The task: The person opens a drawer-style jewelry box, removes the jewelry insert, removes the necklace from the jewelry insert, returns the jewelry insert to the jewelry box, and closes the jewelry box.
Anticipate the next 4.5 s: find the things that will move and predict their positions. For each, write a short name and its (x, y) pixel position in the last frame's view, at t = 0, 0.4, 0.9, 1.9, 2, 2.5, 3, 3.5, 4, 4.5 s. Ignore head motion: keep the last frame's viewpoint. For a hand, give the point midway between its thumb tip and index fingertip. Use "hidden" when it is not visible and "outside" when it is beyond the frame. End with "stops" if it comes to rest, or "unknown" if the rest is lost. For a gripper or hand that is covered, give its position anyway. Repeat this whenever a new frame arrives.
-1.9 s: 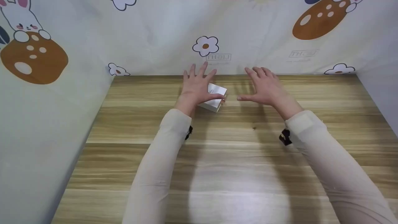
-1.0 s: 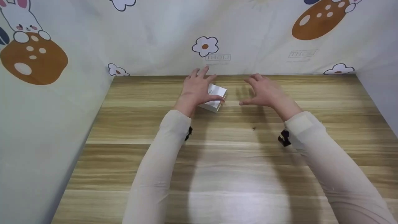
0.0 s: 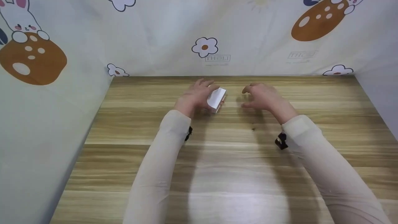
right hand: (240, 101) (239, 102) (236, 103) (228, 103) stops

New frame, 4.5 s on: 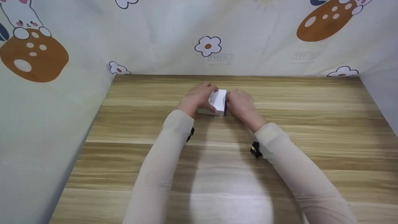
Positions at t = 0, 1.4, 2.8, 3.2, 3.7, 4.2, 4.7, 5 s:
tan jewelry box drawer: (226, 105) (227, 105) (230, 105) (231, 105) (232, 105) stops
black foam jewelry insert: hidden (227, 101) (230, 102) (231, 101) (232, 102) stops
silver pendant necklace: hidden hidden (230, 104) (232, 104) (234, 104) (237, 105) (240, 106) (242, 106)
right hand: (227, 103) (231, 104) (236, 104) (240, 105) (243, 106) (244, 106) (247, 106) (249, 106)

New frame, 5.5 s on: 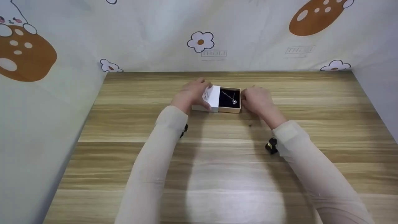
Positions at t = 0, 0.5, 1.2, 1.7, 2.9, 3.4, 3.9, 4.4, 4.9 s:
silver pendant necklace: (234, 101) (235, 102) (233, 101) (225, 95) (225, 95) (225, 95) (223, 92) (222, 92) hidden
right hand: (244, 102) (245, 102) (246, 102) (240, 94) (227, 94) (223, 100) stops

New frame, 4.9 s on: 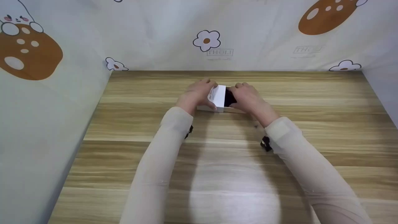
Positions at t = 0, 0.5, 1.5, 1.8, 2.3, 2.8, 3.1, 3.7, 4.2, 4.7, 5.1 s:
black foam jewelry insert: (230, 98) (230, 98) (231, 97) (232, 97) (236, 96) (236, 96) (235, 95) (236, 94) (239, 89) (241, 73) (240, 71)
silver pendant necklace: hidden hidden (233, 94) (235, 96) (236, 98) (230, 92) (229, 92) (229, 92) (224, 89) (224, 76) (237, 80)
right hand: (228, 100) (228, 100) (226, 100) (227, 97) (238, 85) (238, 87) (234, 91) (240, 88) (242, 80) (248, 64) (246, 61)

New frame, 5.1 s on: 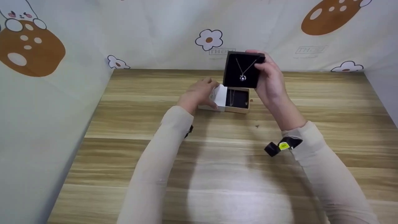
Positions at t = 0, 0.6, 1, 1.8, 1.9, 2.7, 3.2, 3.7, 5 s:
black foam jewelry insert: (243, 70) (244, 67) (246, 67) (245, 72) (245, 73) (239, 79) (231, 73) (232, 74) (237, 78)
silver pendant necklace: (243, 77) (244, 75) (245, 74) (245, 79) (244, 79) (240, 86) (234, 79) (236, 79) (242, 85)
left hand: (215, 100) (222, 94) (222, 74) (226, 72) (226, 74) (228, 79) (221, 75) (223, 75) (233, 80)
right hand: (249, 61) (250, 58) (251, 57) (250, 62) (249, 63) (245, 67) (254, 65) (240, 69) (236, 75)

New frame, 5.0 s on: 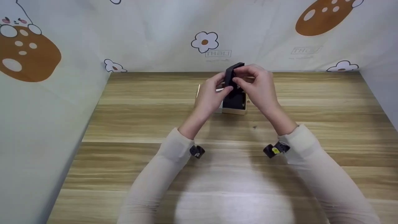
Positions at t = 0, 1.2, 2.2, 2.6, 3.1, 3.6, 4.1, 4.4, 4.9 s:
black foam jewelry insert: (233, 80) (230, 86) (230, 91) (230, 93) (230, 95) (230, 95) (231, 100) stops
silver pendant necklace: (238, 86) (236, 89) (237, 93) (241, 94) (240, 96) (241, 98) (243, 101) stops
left hand: (229, 81) (226, 87) (226, 90) (225, 91) (224, 92) (225, 94) (226, 100) stops
right hand: (231, 76) (233, 80) (231, 82) (230, 85) (231, 88) (232, 87) (232, 85) (234, 82) (245, 73)

